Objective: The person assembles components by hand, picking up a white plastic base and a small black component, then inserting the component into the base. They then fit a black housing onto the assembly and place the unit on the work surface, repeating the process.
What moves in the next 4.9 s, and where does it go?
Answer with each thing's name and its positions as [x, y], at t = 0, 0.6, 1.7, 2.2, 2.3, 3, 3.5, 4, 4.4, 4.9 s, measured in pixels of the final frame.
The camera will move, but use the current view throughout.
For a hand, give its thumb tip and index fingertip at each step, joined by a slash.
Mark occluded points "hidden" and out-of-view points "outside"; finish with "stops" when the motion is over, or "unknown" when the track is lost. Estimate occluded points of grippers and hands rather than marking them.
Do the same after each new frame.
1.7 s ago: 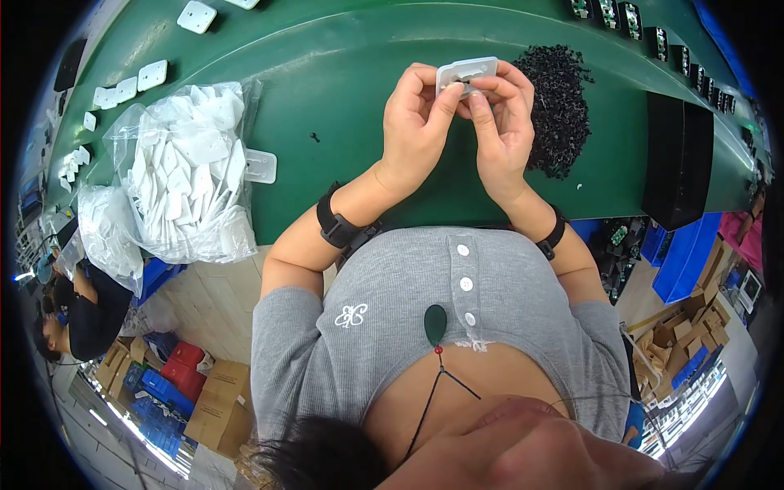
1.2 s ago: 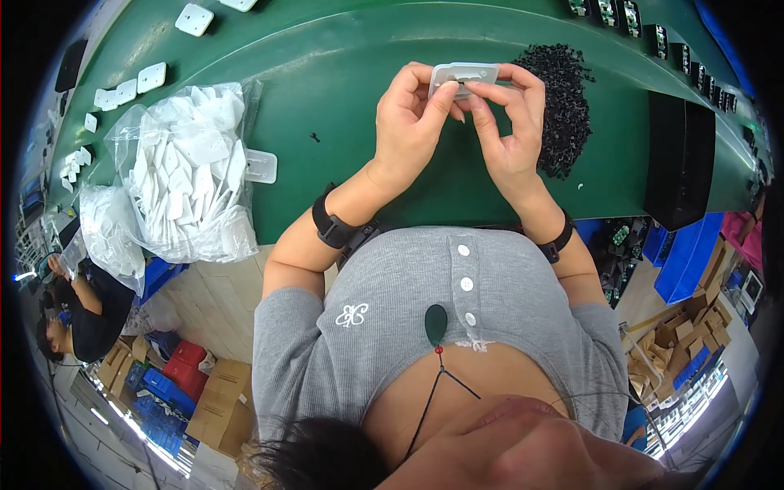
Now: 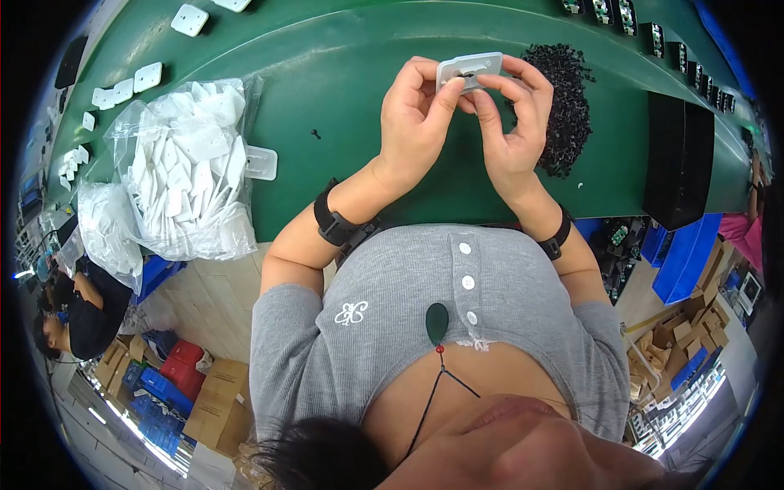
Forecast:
right hand: [471, 93]/[481, 79] [465, 98]/[479, 77] [470, 97]/[474, 83] [471, 99]/[471, 74] [471, 100]/[467, 76] [474, 98]/[472, 76] [486, 96]/[473, 88] [480, 100]/[470, 75] [480, 102]/[468, 79] [490, 89]/[497, 63]

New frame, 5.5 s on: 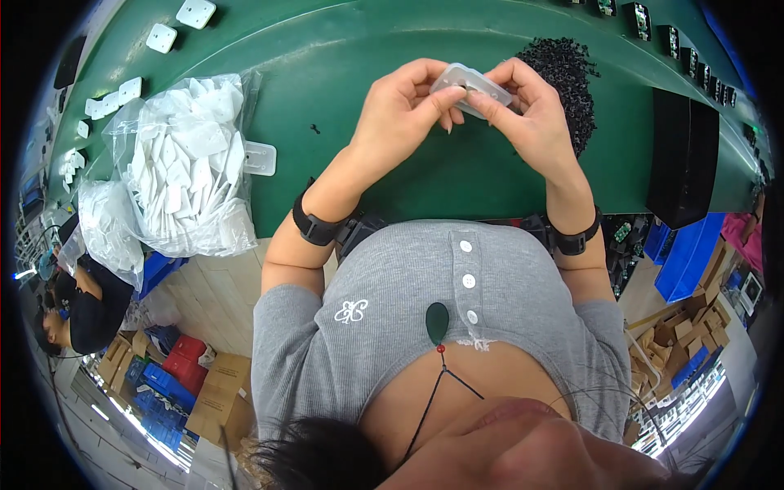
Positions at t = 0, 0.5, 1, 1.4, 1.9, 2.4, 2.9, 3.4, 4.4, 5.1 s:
white plastic base: [472, 91] [397, 68] [404, 64] [391, 65] [406, 53] [420, 41] outside hidden hidden hidden
small black component: [468, 89] [396, 58] [402, 59] [400, 63] hidden hidden hidden hidden hidden hidden
black plastic housing: hidden hidden [469, 8] [427, 41] [405, 63] [408, 25] hidden hidden hidden hidden
white plastic base: hidden hidden hidden hidden hidden hidden hidden hidden [435, 90] [448, 81]
left hand: [458, 90]/[458, 83] [395, 35]/[394, 29] [403, 84]/[398, 38] [372, 71]/[378, 29] [370, 89]/[389, 48] [402, 54]/[389, 35] [220, 140]/[195, 140] [215, 145]/[199, 138] [419, 92]/[427, 79] [457, 95]/[454, 78]
right hand: [471, 96]/[479, 87] outside [469, 7]/outside [449, 53]/[436, 26] [424, 76]/[401, 56] [439, 28]/[432, 2] outside outside [519, 85]/[530, 83] [472, 67]/[484, 50]

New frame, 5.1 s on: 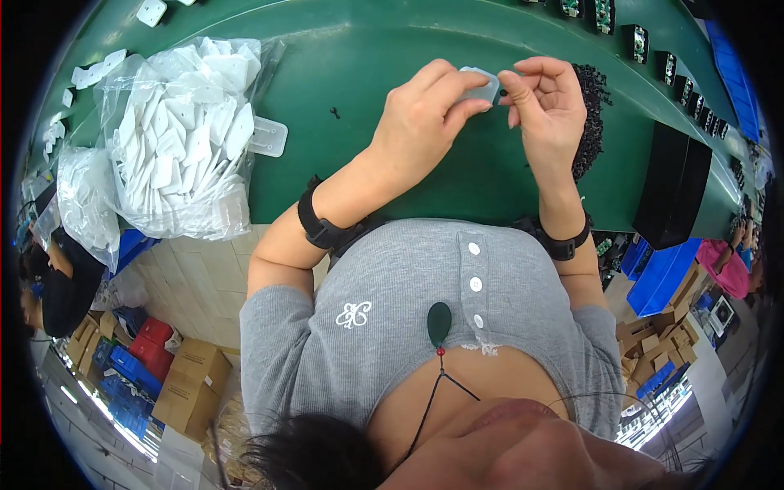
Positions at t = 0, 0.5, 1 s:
white plastic base: [475, 87] [460, 102] [457, 80]
left hand: [481, 102]/[482, 85] [457, 94]/[458, 87] [442, 96]/[443, 78]
right hand: [500, 77]/[514, 63] [479, 96]/[484, 89] [476, 101]/[483, 98]

